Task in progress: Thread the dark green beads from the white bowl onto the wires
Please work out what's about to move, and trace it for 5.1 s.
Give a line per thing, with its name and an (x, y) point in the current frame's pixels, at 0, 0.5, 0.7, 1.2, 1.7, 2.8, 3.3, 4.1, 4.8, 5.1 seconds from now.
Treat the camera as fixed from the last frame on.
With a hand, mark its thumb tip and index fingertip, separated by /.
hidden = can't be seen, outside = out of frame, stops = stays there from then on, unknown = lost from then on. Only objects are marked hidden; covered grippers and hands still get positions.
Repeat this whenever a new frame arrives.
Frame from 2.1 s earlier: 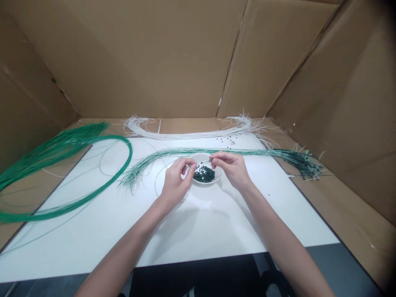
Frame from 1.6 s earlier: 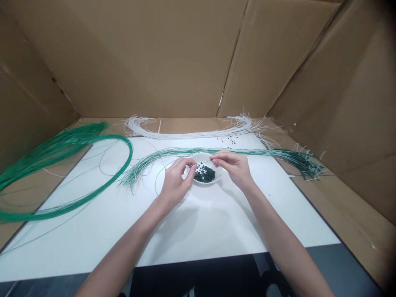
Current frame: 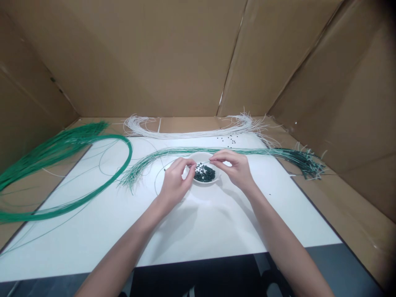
right hand: (213, 161)/(210, 162) (212, 162)/(211, 161) (212, 162)/(212, 160) (210, 163)/(212, 158) (209, 164)/(211, 157) (213, 158)/(214, 151) (212, 159)/(212, 156) (212, 160)/(213, 157) (210, 163)/(209, 157) (209, 164)/(210, 153)

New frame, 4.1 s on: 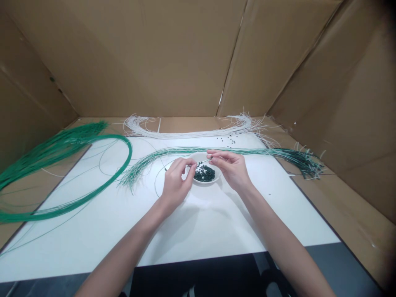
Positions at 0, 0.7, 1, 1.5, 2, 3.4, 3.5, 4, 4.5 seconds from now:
right hand: (212, 160)/(213, 157) (210, 163)/(210, 157) (210, 164)/(210, 153) (210, 164)/(210, 154) (206, 168)/(204, 154) (209, 159)/(206, 161) (210, 159)/(206, 159) stops

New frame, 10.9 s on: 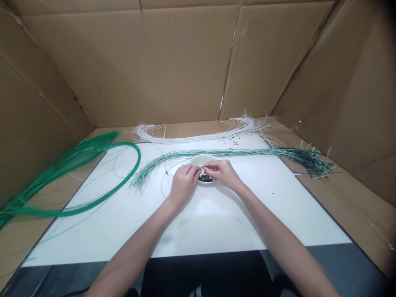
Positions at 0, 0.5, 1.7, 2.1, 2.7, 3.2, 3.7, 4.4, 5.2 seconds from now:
left hand: (201, 172)/(201, 171) (190, 168)/(191, 167) (196, 170)/(199, 169) (196, 170)/(199, 170) (197, 172)/(201, 171) (198, 172)/(201, 171) (197, 172)/(202, 171) (197, 172)/(201, 166) (191, 166)/(194, 163)
right hand: (205, 170)/(202, 172) (215, 159)/(212, 160) (205, 166)/(202, 165) (205, 166)/(202, 164) (205, 169)/(201, 168) (203, 169)/(201, 170) (204, 168)/(201, 169) (204, 168)/(201, 169) (207, 163)/(209, 165)

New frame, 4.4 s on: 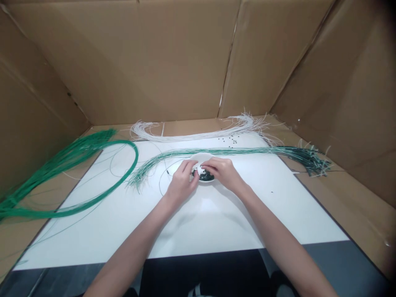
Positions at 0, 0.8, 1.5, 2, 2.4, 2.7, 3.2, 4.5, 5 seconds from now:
left hand: (196, 171)/(200, 164) (190, 165)/(193, 162) (193, 166)/(196, 164) stops
right hand: (203, 167)/(200, 168) (206, 162)/(209, 163) (211, 156)/(208, 156) (211, 157)/(208, 157) (211, 157)/(209, 157) (211, 157)/(209, 157) (211, 158)/(208, 157) (209, 160)/(207, 158) (208, 162)/(207, 158)

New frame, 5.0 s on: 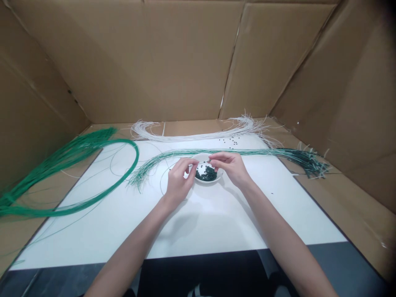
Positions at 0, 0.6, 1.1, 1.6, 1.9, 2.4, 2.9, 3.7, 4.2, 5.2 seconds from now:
right hand: (211, 163)/(209, 158) (211, 161)/(209, 160) (212, 159)/(210, 160) (212, 159)/(210, 161) (212, 160)/(211, 161) (211, 160)/(210, 162) (206, 168)/(204, 167) (210, 177)/(201, 173) (205, 167)/(199, 169) (210, 163)/(210, 158)

